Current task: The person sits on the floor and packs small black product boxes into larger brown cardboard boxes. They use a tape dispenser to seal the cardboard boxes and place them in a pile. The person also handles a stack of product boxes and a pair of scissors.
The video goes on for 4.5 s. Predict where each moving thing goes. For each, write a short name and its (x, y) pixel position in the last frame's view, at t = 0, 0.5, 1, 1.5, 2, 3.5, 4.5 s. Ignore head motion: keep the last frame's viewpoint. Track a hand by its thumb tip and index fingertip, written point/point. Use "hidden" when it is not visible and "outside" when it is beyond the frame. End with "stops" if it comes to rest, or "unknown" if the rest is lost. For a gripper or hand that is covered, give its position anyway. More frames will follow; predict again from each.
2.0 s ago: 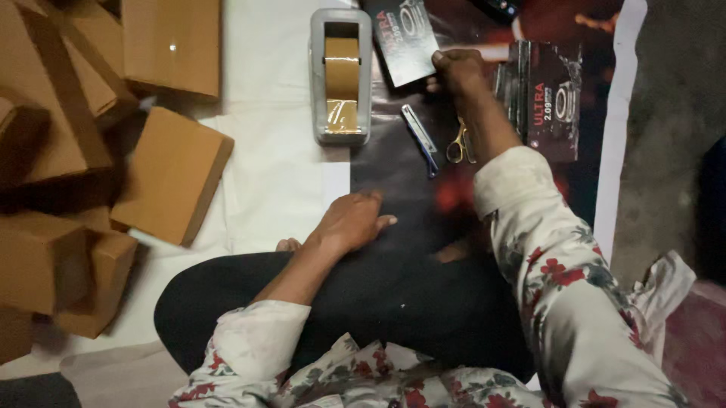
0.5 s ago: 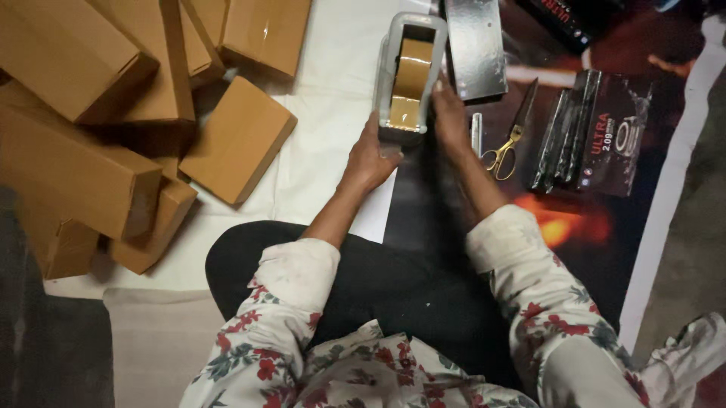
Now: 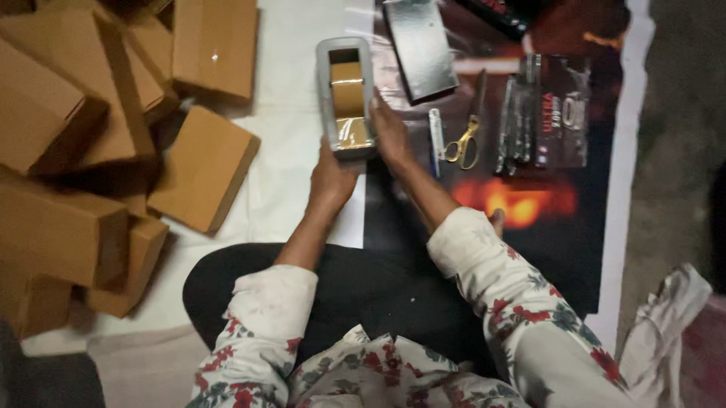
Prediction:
black ULTRA product box: (420, 48) (420, 48) (420, 48) (420, 48) (420, 48) (420, 48) (430, 59)
blue and silver utility knife: (437, 141) (437, 141) (437, 141) (428, 150) (426, 154) (417, 152) (420, 160)
left hand: (356, 167)/(319, 136) (346, 151)/(336, 129) (391, 195)/(382, 172) stops
right hand: (375, 105)/(378, 92) (407, 187)/(407, 177) (442, 151)/(457, 138) (418, 169)/(437, 161) (454, 123)/(468, 112) (409, 177)/(423, 172) (424, 131)/(425, 101)

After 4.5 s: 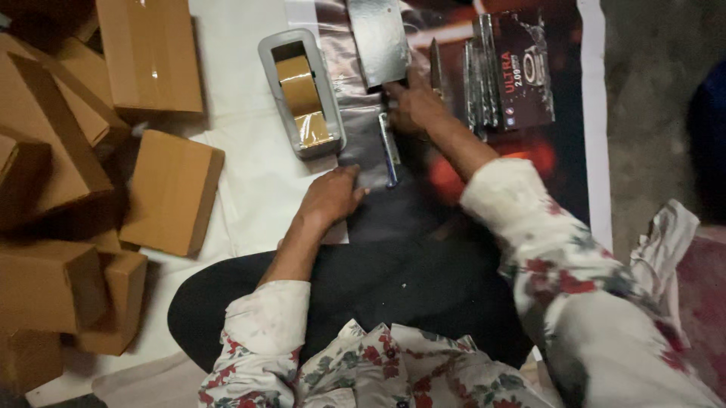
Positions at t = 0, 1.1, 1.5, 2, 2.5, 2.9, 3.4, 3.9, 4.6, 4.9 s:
left hand: (366, 190)/(356, 166) (361, 195)/(351, 171) (360, 193)/(351, 171) (349, 191)/(351, 173) (349, 191)/(349, 174) (343, 189)/(351, 176) (343, 193)/(351, 173) (346, 192)/(341, 193) (313, 154)/(279, 140) (301, 153)/(279, 132)
right hand: (389, 115)/(385, 84) (375, 199)/(373, 191) (376, 207)/(376, 201) (372, 204)/(364, 195) (371, 207)/(364, 194) (371, 208)/(356, 189) (369, 215)/(354, 189) (367, 213)/(356, 183) (363, 202)/(366, 181) (360, 206)/(361, 184)

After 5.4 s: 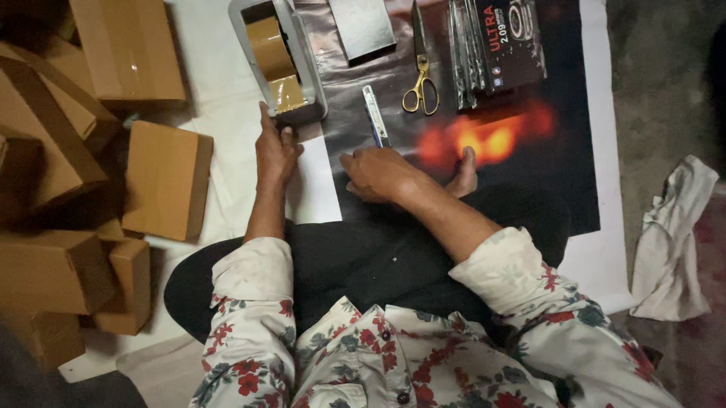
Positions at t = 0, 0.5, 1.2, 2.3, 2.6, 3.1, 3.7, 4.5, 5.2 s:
grey tape dispenser: (276, 57) (279, 60) (262, 84) stops
blue and silver utility knife: (375, 118) (375, 118) (376, 118) (390, 117) (384, 120) (391, 134) stops
gold-handled scissors: (422, 65) (422, 65) (422, 65) (422, 65) (422, 65) (429, 68) (439, 76) (442, 85) (442, 85)
left hand: (287, 129)/(258, 101) (292, 139)/(257, 114) (282, 205)/(278, 185) (290, 201)/(281, 182) (295, 201)/(285, 181) (293, 201)/(282, 181) (297, 199)/(284, 179) (295, 196)/(284, 180) (292, 188)/(279, 172)
right hand: (350, 187)/(352, 166) (352, 184)/(352, 161) (379, 139)/(379, 134) (402, 129)/(411, 111) (403, 124)/(406, 121) (410, 100)/(424, 89) (438, 101)/(447, 92) (410, 156)/(422, 140) (397, 184)/(398, 159)

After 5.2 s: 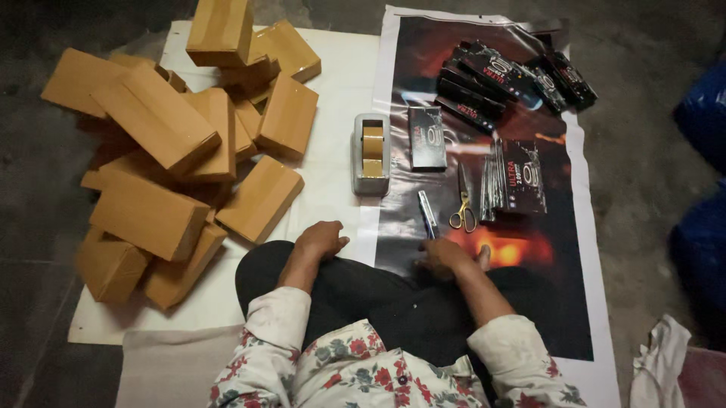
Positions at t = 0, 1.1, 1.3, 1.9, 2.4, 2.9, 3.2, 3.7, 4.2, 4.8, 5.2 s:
left hand: (346, 240)/(338, 229) (355, 251)/(348, 243) (355, 249)/(348, 241) (357, 242)/(355, 236) (352, 246)/(345, 238) (353, 249)/(346, 241) (352, 249)/(345, 241) (349, 250)/(343, 243) (348, 250)/(342, 244) (350, 250)/(344, 244) (354, 249)/(349, 238)
right hand: (419, 263)/(423, 247) (412, 263)/(416, 246) (413, 263)/(415, 246) (413, 264)/(413, 248) (411, 261)/(412, 244) (411, 263)/(413, 243) (409, 264)/(413, 245) (409, 265)/(411, 246) (408, 265)/(409, 244) (408, 264)/(411, 246) (408, 259)/(409, 230)

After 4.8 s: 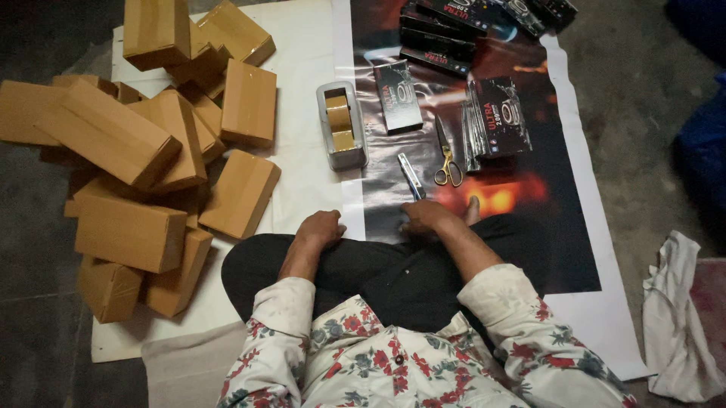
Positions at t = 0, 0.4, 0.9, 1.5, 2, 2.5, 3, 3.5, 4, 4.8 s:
right hand: (403, 230)/(404, 211) (401, 225)/(399, 195) (400, 228)/(400, 202) (401, 230)/(402, 211) (400, 231)/(403, 214) (401, 230)/(403, 212) stops

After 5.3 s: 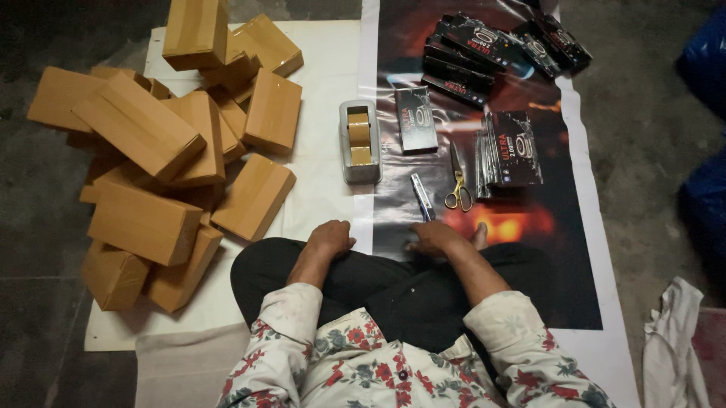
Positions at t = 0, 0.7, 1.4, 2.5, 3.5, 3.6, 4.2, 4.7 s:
left hand: (353, 241)/(344, 233) (353, 241)/(344, 234) (353, 241)/(345, 233) (353, 242)/(345, 235) (353, 243)/(344, 235) (353, 242)/(344, 235) (359, 229)/(353, 212) (374, 224)/(369, 204)
right hand: (410, 249)/(411, 229) (410, 248)/(412, 229) (410, 248)/(411, 228) (410, 247)/(415, 230) (410, 249)/(413, 229) (409, 249)/(413, 230) (398, 222)/(402, 197) (394, 214)/(399, 184)

